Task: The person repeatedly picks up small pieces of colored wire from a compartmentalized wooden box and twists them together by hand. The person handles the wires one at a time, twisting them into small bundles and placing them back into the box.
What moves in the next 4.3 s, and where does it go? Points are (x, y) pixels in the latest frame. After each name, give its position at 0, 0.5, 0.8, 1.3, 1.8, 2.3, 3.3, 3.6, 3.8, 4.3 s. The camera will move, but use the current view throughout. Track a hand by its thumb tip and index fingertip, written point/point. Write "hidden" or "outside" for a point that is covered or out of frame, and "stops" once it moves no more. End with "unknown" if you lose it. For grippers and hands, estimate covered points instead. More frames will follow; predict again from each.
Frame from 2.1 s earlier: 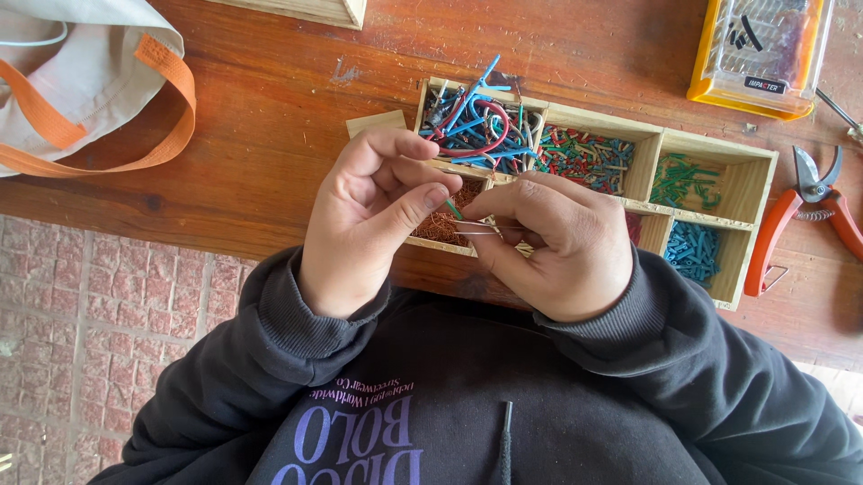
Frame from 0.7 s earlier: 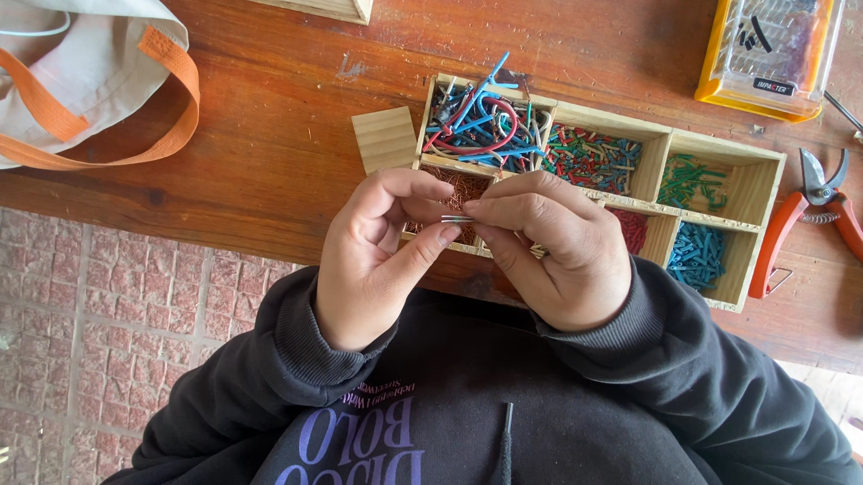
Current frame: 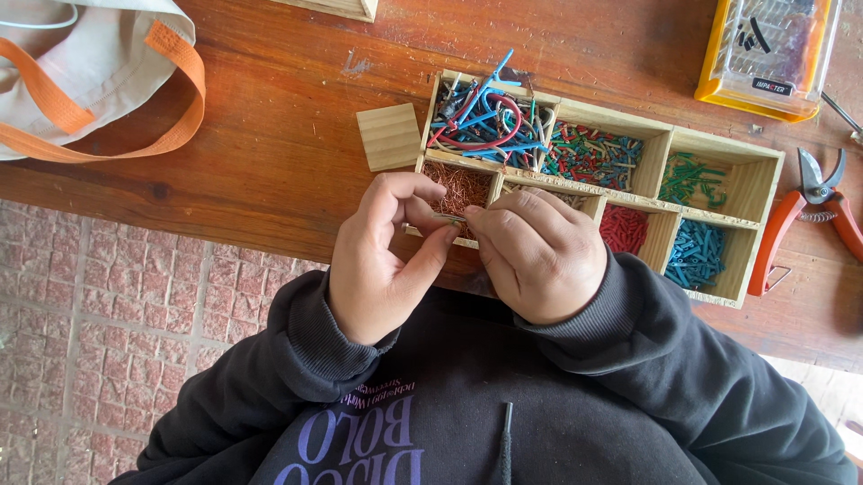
left hand: (450, 230)/(440, 196) (450, 223)/(445, 201) (447, 223)/(445, 209) (445, 221)/(444, 219) (433, 224)/(434, 220) (431, 217)/(427, 205) (441, 226)/(428, 201) (448, 224)/(428, 209) (446, 223)/(427, 216) (445, 225)/(430, 226)
right hand: (481, 224)/(471, 215) (465, 221)/(475, 231) (462, 222)/(474, 229) (464, 222)/(473, 224) (465, 212)/(475, 217) (466, 214)/(464, 203) (467, 217)/(460, 216) (471, 223)/(466, 222) (470, 229)/(469, 224) (468, 215)/(486, 229)

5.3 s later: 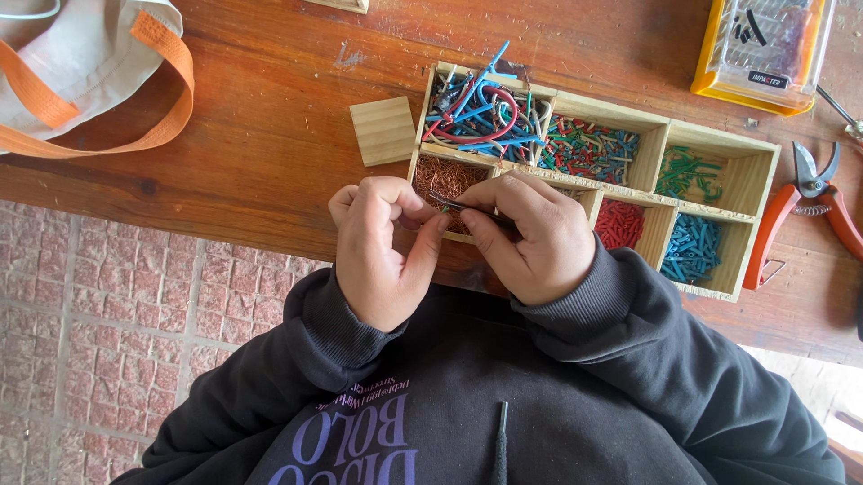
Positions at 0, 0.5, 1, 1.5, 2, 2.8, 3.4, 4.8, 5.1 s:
small metal tweezers: (465, 207) (460, 211) (460, 215) (457, 220) (459, 211) (474, 211) (487, 211) (461, 211) (462, 207)
left hand: (442, 213)/(414, 210) (447, 215)/(418, 220) (448, 219)/(417, 233) (451, 219)/(417, 238) (449, 215)/(422, 237) (418, 207)/(417, 217) (443, 201)/(444, 201) (455, 198)/(453, 200) (458, 197)/(456, 199)
right hand: (466, 207)/(461, 199) (468, 210)/(463, 207) (468, 215)/(461, 209) (470, 224)/(463, 221) (473, 217)/(479, 226) (474, 202)/(484, 210) (481, 210)/(471, 192) (489, 217)/(475, 212) (490, 214)/(476, 207)

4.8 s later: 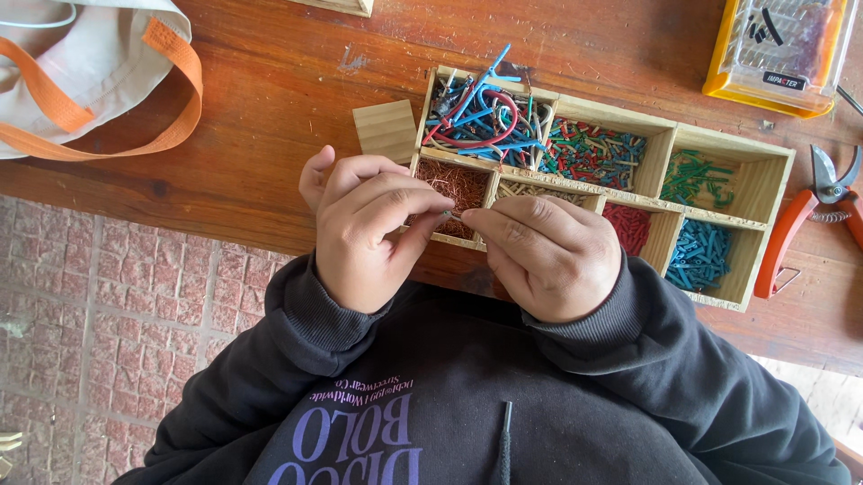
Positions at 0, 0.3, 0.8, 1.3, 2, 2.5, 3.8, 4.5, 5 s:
small metal tweezers: (458, 217) (459, 212) (456, 212) hidden hidden (474, 215) hidden hidden (478, 214)
short green wire piece: (450, 213) (454, 210) (452, 211) hidden hidden (463, 212) hidden hidden (468, 217)
left hand: (452, 203)/(450, 206) (455, 202)/(452, 205) (441, 195)/(449, 206) (437, 200)/(443, 210) (464, 198)/(458, 203) (453, 195)/(462, 203) (450, 199)/(460, 210) (462, 201)/(456, 205) (475, 215)/(459, 214)

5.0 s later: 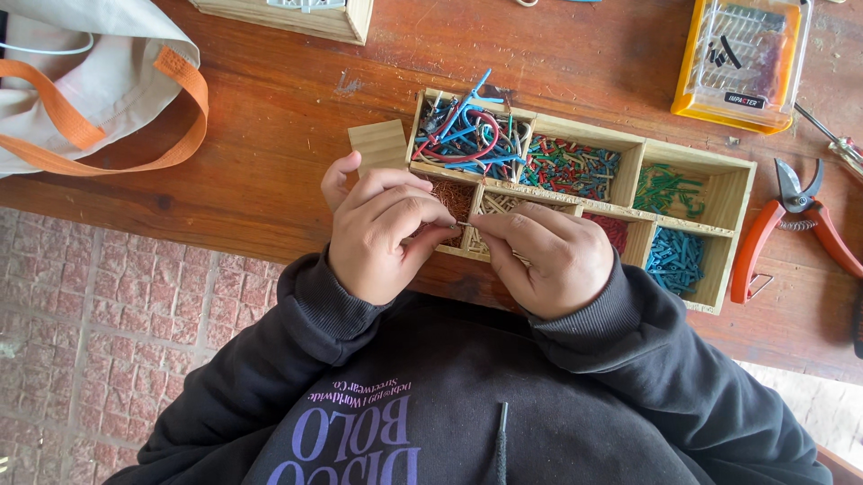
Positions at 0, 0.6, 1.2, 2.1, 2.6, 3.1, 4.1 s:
short green wire piece: (456, 226) hidden hidden (440, 194) (449, 201) (441, 200) (437, 189)
left hand: (462, 225)/(448, 223) (459, 222)/(443, 223) (456, 197)/(446, 203) (453, 195)/(433, 193) (455, 199)/(437, 199) (444, 195)/(427, 195) (442, 189)/(426, 189)
right hand: (487, 231)/(475, 221) (475, 246)/(460, 232) (490, 225)/(477, 208) (460, 223)/(463, 211) (468, 222)/(456, 213) (473, 225)/(453, 217) (458, 228)/(463, 218)

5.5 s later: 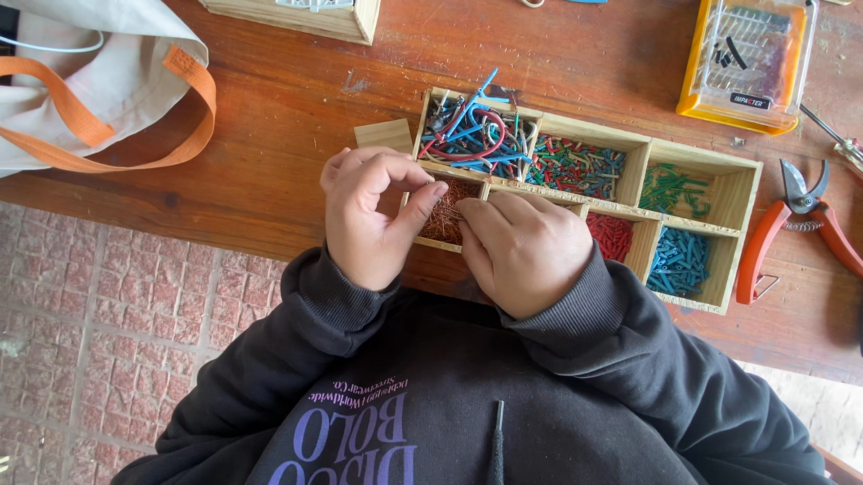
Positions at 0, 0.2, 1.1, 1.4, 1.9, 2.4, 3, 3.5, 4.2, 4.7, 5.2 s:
short green wire piece: (441, 182) (442, 186) (443, 186) (429, 179) (445, 190) (430, 180) (411, 186) (451, 206) hidden hidden hidden
left hand: (445, 181)/(426, 186) (451, 187)/(430, 189) (448, 186)/(431, 188) (431, 174)/(424, 176) (452, 189)/(434, 189) (431, 173)/(426, 176) (400, 165)/(413, 168) (456, 204)/(448, 177) (458, 212)/(468, 200) (467, 201)/(477, 186) (442, 193)/(458, 204)
right hand: (462, 225)/(468, 216) (464, 219)/(470, 216) (464, 221)/(465, 222) (466, 229)/(467, 227) (461, 222)/(463, 214) (466, 234)/(466, 230) (461, 225)/(462, 216) (480, 224)/(479, 210) (486, 233)/(477, 225) (494, 223)/(482, 213) (500, 223)/(482, 209)

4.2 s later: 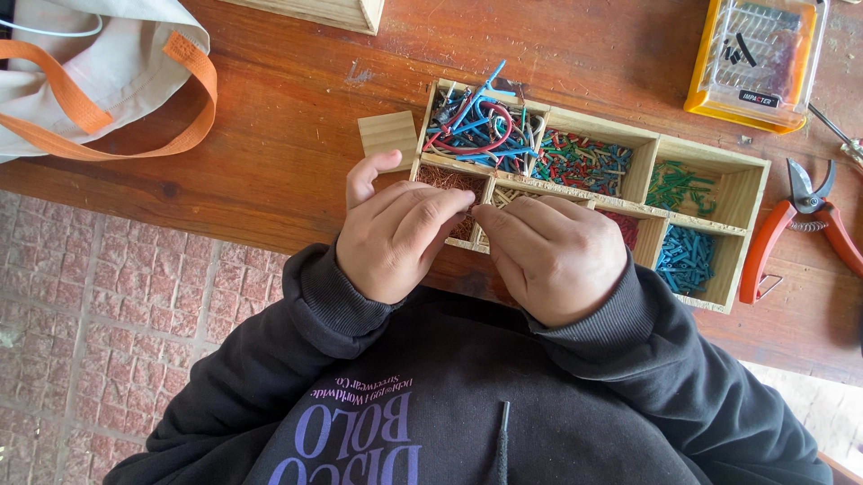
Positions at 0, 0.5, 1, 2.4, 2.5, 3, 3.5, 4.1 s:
short green wire piece: hidden hidden hidden hidden (467, 204) (442, 183) (440, 180) (431, 175)
left hand: (462, 206)/(473, 194) (473, 196)/(484, 180) (448, 187)/(463, 199) (428, 174)/(447, 202) (464, 194)/(465, 203) (449, 186)/(453, 188) (447, 182)/(444, 185) (438, 175)/(433, 181)
right hand: (491, 228)/(481, 220) (500, 219)/(487, 208) (505, 218)/(488, 204) (547, 234)/(539, 225) (532, 227)/(534, 225) (485, 212)/(480, 197) (473, 207)/(471, 202) (477, 214)/(470, 213)

